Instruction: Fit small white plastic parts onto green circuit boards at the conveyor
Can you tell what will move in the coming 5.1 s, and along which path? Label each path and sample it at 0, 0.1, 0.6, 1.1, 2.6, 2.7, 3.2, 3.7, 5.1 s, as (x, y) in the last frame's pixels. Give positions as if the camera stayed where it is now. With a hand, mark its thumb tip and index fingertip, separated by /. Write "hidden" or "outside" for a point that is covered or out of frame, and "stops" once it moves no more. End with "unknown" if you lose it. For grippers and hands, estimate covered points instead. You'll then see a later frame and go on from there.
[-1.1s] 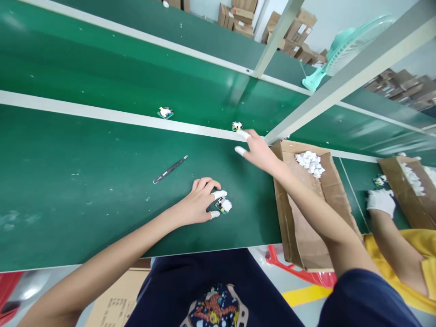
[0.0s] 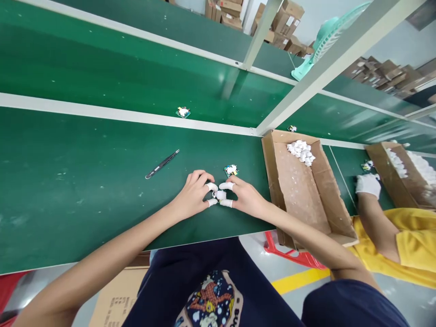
green circuit board: (218, 195) (219, 196) (220, 196) (221, 197) (222, 198) (222, 199) (222, 191) (228, 204) (223, 207)
small white plastic cap: (221, 194) (222, 195) (223, 195) (222, 194) (223, 196) (222, 196) (221, 186) (225, 198) (223, 205)
left hand: (214, 197)/(215, 191) (214, 198)/(215, 191) (214, 198)/(216, 193) (215, 198)/(217, 193) (214, 198)/(217, 193) (214, 198)/(217, 193) (215, 193)/(215, 190) (221, 214)/(228, 193) (226, 218)/(223, 210)
right hand: (223, 202)/(220, 189) (221, 201)/(218, 193) (220, 199)/(218, 193) (224, 194)/(223, 191) (225, 196)/(223, 194) (224, 197)/(224, 195) (224, 200)/(221, 180) (233, 205)/(226, 191) (221, 215)/(213, 202)

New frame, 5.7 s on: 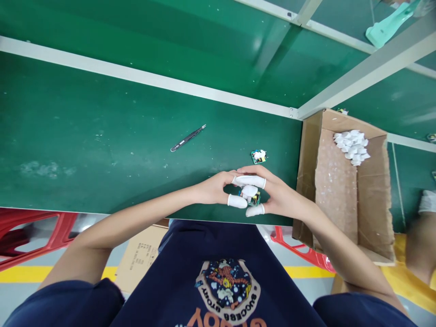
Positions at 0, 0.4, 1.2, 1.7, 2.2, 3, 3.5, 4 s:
green circuit board: (251, 195) (248, 208) (248, 198) (243, 192) (243, 188) (246, 187) (242, 187) (238, 187)
small white plastic cap: (249, 192) (248, 201) (248, 194) (245, 192) (246, 186) (248, 187) (245, 188) (242, 185)
left hand: (248, 209)/(248, 199) (241, 224)/(245, 213) (245, 210)/(250, 194) (245, 200)/(247, 185) (243, 196)/(245, 180) (245, 203)/(254, 179) (244, 205)/(248, 180) (238, 210)/(234, 184)
right hand: (249, 215)/(237, 179) (258, 211)/(242, 195) (250, 188)/(238, 169) (245, 184)/(240, 161) (240, 196)/(241, 166) (257, 188)/(252, 179) (250, 185)/(248, 180) (241, 195)/(237, 181)

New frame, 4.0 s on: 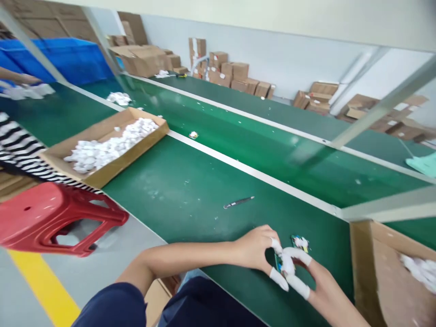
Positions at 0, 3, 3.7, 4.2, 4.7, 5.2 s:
green circuit board: (283, 263) (271, 250) (279, 243) (278, 244) (279, 244) (280, 248)
left hand: (280, 294)/(278, 259) (271, 260)/(277, 244) (276, 245)/(281, 238) (275, 246)/(279, 236) (275, 247)/(281, 238) (276, 251)/(282, 241)
right hand: (286, 274)/(283, 256) outside outside outside outside outside

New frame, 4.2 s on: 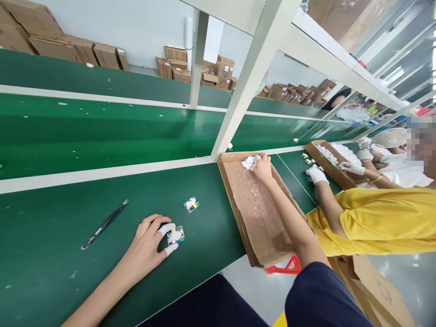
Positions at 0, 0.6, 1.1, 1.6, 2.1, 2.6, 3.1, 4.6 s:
green circuit board: (176, 236) (175, 237) (177, 240) (179, 242) (176, 246) stops
left hand: (174, 242)/(174, 229) (173, 243)/(174, 230) (174, 246)/(175, 232) (178, 252)/(177, 236) (180, 254)/(177, 238) (181, 253)/(178, 239) (176, 247)/(178, 239) (174, 250)/(176, 240)
right hand: (257, 167)/(256, 161) (256, 168)/(257, 162) (258, 169)/(261, 163) (249, 165)/(250, 167) (185, 243)/(183, 244) (184, 241)/(187, 244) (179, 248)/(185, 240) (180, 251)/(180, 241)

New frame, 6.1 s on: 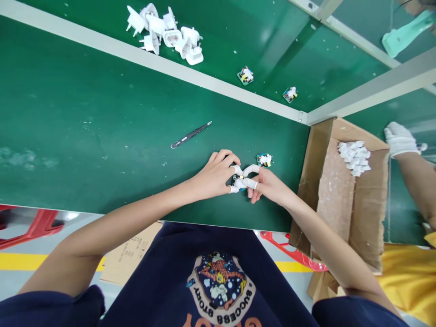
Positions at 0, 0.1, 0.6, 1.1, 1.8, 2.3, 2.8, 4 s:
green circuit board: (240, 181) (240, 181) (240, 182) (254, 194) (252, 198) (248, 182) (248, 188) (250, 190)
small white plastic cap: (240, 183) (241, 183) (240, 184) (254, 186) (258, 199) (254, 185) (254, 191) (250, 195)
left hand: (236, 184)/(237, 176) (237, 184)/(238, 175) (236, 185)/(239, 176) (249, 193)/(265, 185) (257, 213)/(265, 197) (253, 208)/(260, 166) (254, 211)/(260, 172) (251, 208)/(262, 180)
right hand: (241, 181)/(243, 178) (239, 181)/(243, 178) (236, 187)/(243, 177) (268, 203)/(268, 188) (258, 204)/(256, 191) (256, 195)/(260, 181) (254, 200)/(261, 187) (255, 196)/(248, 188)

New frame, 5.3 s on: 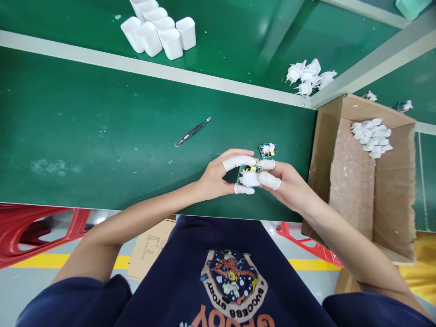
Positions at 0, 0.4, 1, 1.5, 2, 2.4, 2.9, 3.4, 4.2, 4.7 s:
green circuit board: (249, 174) (248, 175) (250, 194) (249, 194) (247, 191) (245, 198) (244, 195) (246, 194) (244, 197) (247, 192)
small white plastic cap: (250, 179) (250, 172) (254, 188) (252, 188) (250, 186) (246, 198) (247, 196) (249, 190) (249, 192) (250, 188)
left hand: (253, 197)/(258, 163) (253, 197)/(258, 166) (252, 206)/(256, 199) (249, 209)/(255, 196) (246, 210)/(255, 194) (238, 218)/(254, 200) (240, 216)/(254, 200) (241, 210)/(250, 193) (242, 209)/(251, 198) (249, 202)/(250, 194)
right hand: (259, 176)/(247, 175) (260, 174)/(255, 180) (256, 203)/(245, 181) (254, 190)/(242, 179) (251, 193)/(239, 173) (265, 184)/(242, 169) (250, 195)/(238, 168) (249, 202)/(236, 172) (250, 205)/(242, 179) (250, 196)/(243, 182)

